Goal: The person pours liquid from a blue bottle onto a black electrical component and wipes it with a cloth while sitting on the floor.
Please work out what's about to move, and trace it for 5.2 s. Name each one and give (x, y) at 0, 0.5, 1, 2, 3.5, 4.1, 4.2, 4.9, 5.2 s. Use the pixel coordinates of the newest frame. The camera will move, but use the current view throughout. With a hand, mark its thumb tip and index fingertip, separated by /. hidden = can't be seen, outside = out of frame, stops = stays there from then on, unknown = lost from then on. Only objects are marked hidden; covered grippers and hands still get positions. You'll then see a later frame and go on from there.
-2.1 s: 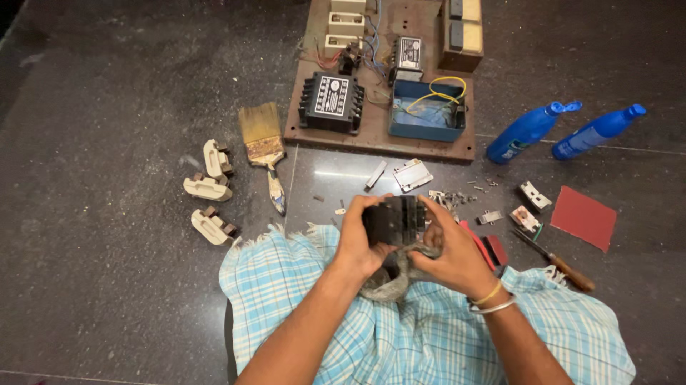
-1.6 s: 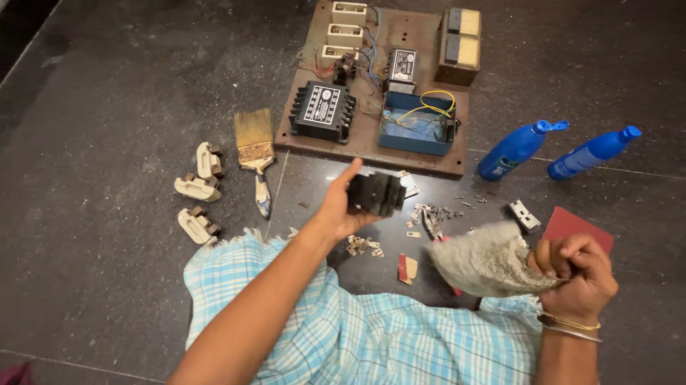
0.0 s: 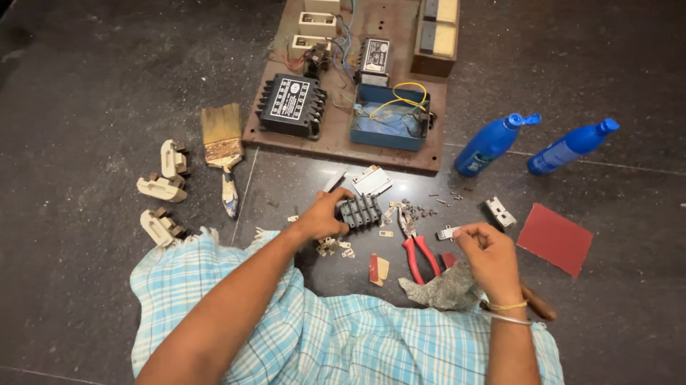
black ribbed electrical component: (360, 212) (366, 202) (366, 202) (366, 202) (375, 187) (327, 229) (319, 229) (313, 229) (313, 230)
dirty grey cloth: (444, 289) (415, 284) (388, 248) (426, 226) (539, 217) (608, 202) (600, 200) (627, 183) (630, 184)
blue bottle with open flip cap: (487, 147) (487, 147) (487, 147) (487, 147) (495, 161) (431, 202) (423, 198) (431, 187) (431, 182)
left hand: (346, 229)/(350, 195) (428, 273)/(430, 242) (376, 203)/(386, 210) (402, 247)/(401, 235) (386, 211)/(360, 170) (338, 261)/(323, 191) (335, 263)/(316, 192) (330, 268)/(310, 189) (330, 268)/(310, 190)
right hand: (457, 233)/(456, 236) (465, 217)/(457, 217) (489, 144)/(507, 143) (411, 237)/(414, 228) (477, 168)/(518, 129) (420, 222)/(418, 166) (419, 223)/(412, 167) (419, 223)/(396, 164) (417, 216)/(393, 163)

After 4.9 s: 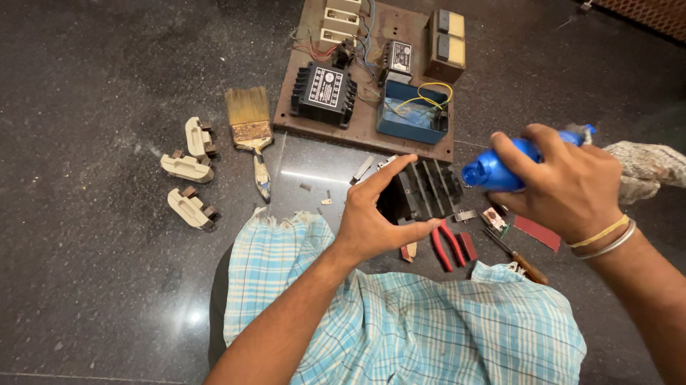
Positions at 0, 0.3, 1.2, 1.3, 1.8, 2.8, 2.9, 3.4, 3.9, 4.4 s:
dirty grey cloth: (643, 168) (650, 167) (653, 164) (651, 164) (653, 159) (652, 156) (651, 156) (650, 164) (640, 161) (636, 159)
blue bottle with open flip cap: (514, 163) (523, 157) (534, 150) (531, 151) (535, 146) (538, 144) (537, 144) (524, 154) (515, 153) (517, 150)
right hand: (490, 195)/(492, 142) (493, 188)/(497, 138) (495, 178)/(490, 133) (497, 180)/(494, 134) (496, 175)/(493, 133) (500, 172)/(492, 136) (502, 173)/(495, 133) (494, 185)/(499, 128) (489, 183)/(482, 132) (485, 182)/(480, 136)

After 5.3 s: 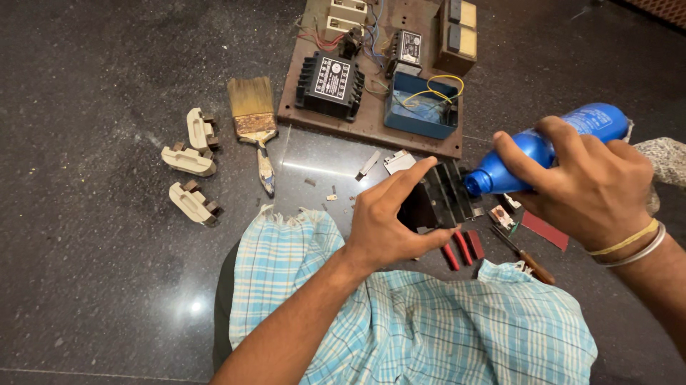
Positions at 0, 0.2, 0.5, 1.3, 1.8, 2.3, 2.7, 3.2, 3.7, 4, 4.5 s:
black ribbed electrical component: (439, 197) (440, 195) (439, 197) (438, 198) (439, 199) (440, 201) (439, 203) (439, 191) (422, 181) (425, 179) (427, 174)
dirty grey cloth: (662, 163) (662, 164) (658, 162) (658, 157) (656, 157) (654, 156) (651, 156) (547, 220) (503, 217) (500, 200) (538, 195)
blue bottle with open flip cap: (543, 150) (541, 152) (535, 148) (531, 144) (529, 146) (525, 146) (523, 146) (591, 122) (524, 156) (521, 146) (526, 141)
left hand: (450, 228)/(434, 158) (451, 230)/(435, 157) (452, 229)/(434, 158) (455, 230)/(433, 161) (454, 232)/(436, 162) (458, 231)/(436, 162) (457, 229)/(436, 161) (450, 228)/(432, 161) (428, 211)/(409, 152) (431, 212)/(420, 150) (432, 207)/(417, 142)
right hand: (507, 181)/(498, 137) (510, 180)/(494, 140) (498, 177)/(483, 137) (490, 178)/(480, 131) (492, 177)/(474, 136) (485, 181)/(470, 136) (487, 184)/(464, 138) (551, 156)/(613, 85) (509, 150)/(562, 131) (514, 138)/(566, 133) (578, 194)/(600, 179)

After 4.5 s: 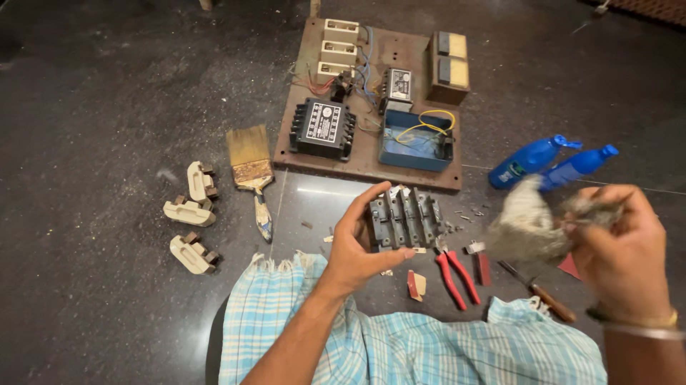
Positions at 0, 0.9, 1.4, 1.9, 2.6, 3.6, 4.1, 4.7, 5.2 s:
black ribbed electrical component: (404, 219) (397, 244) (410, 260) (412, 255) (400, 248) (399, 245) (400, 248) (408, 252) (402, 246)
dirty grey cloth: (533, 227) (427, 301) (431, 311) (431, 307) (420, 288) (439, 268) (399, 298) (418, 300) (438, 294)
left hand: (409, 254)/(393, 187) (412, 285)/(394, 211) (418, 291)/(413, 231) (422, 293)/(419, 233) (417, 281)/(403, 222) (409, 276)/(393, 214) (412, 275)/(395, 218) (413, 282)/(408, 227) (415, 278)/(403, 222)
right hand: (575, 224)/(597, 208) (458, 254)/(459, 243) (448, 253)/(453, 235) (456, 227)/(447, 242) (437, 241)/(433, 220) (522, 212)/(485, 217) (433, 241)/(437, 226) (446, 240)/(431, 243) (441, 263)/(446, 261)

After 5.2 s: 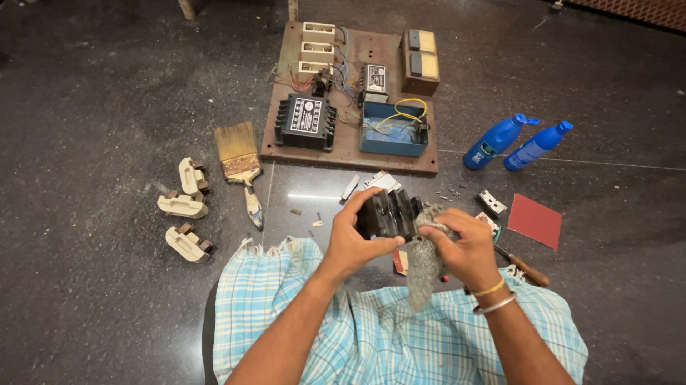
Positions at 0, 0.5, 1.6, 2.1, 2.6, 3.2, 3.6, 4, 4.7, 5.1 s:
black ribbed electrical component: (388, 215) (393, 219) (404, 229) (406, 245) (402, 240) (401, 233) (406, 243) (408, 248) (402, 233) (407, 245)
dirty grey cloth: (424, 260) (412, 266) (435, 249) (432, 276) (435, 277) (428, 278) (429, 264) (435, 254) (422, 260) (421, 279)
left hand: (401, 243)/(387, 193) (403, 245)/(395, 195) (407, 255)/(406, 204) (411, 269)/(416, 219) (406, 263)/(410, 214) (405, 257)/(404, 207) (409, 267)/(413, 217) (412, 272)/(417, 223) (408, 260)/(410, 214) (413, 268)/(419, 221)
right hand: (425, 231)/(430, 230) (430, 221)/(429, 206) (450, 189)/(446, 190) (428, 209)/(438, 224) (427, 220)/(436, 227) (425, 246)/(426, 233) (429, 222)/(441, 228) (429, 219)/(445, 238) (428, 237)/(437, 237) (431, 230)/(440, 244)

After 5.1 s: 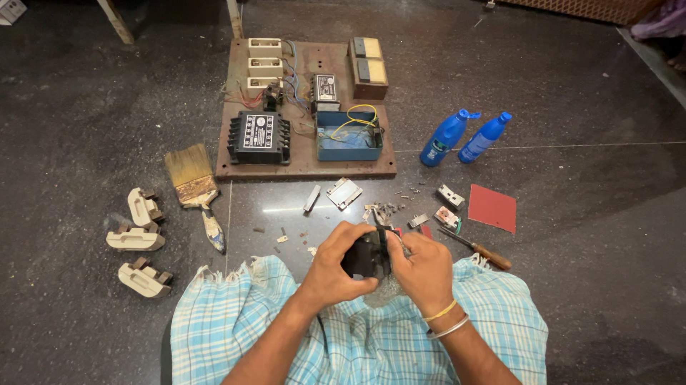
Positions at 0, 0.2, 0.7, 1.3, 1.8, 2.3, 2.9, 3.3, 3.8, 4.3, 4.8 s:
black ribbed electrical component: (366, 256) (367, 257) (368, 257) (360, 245) (361, 236) (355, 235) (361, 244) (349, 244) (349, 227) (336, 236) (342, 232)
dirty grey cloth: (386, 287) (386, 293) (388, 289) (379, 283) (389, 287) (379, 285) (391, 297) (375, 283) (384, 270) (350, 218) (360, 295)
left hand: (374, 278)/(375, 230) (375, 282)/(375, 234) (375, 282)/(375, 233) (368, 269)/(359, 221) (371, 264)/(353, 214) (366, 265)/(355, 219) (365, 271)/(361, 224) (360, 268)/(352, 220) (363, 255)/(337, 209) (358, 255)/(338, 209) (359, 249)/(337, 215)
right hand: (389, 236)/(401, 249) (390, 241)/(397, 237) (388, 227)/(401, 237) (383, 247)/(396, 255) (414, 256)/(413, 245) (377, 242)/(384, 239) (384, 252)/(386, 248) (372, 243)/(380, 245) (403, 256)/(396, 243) (360, 243)/(343, 220) (354, 255)/(347, 227)

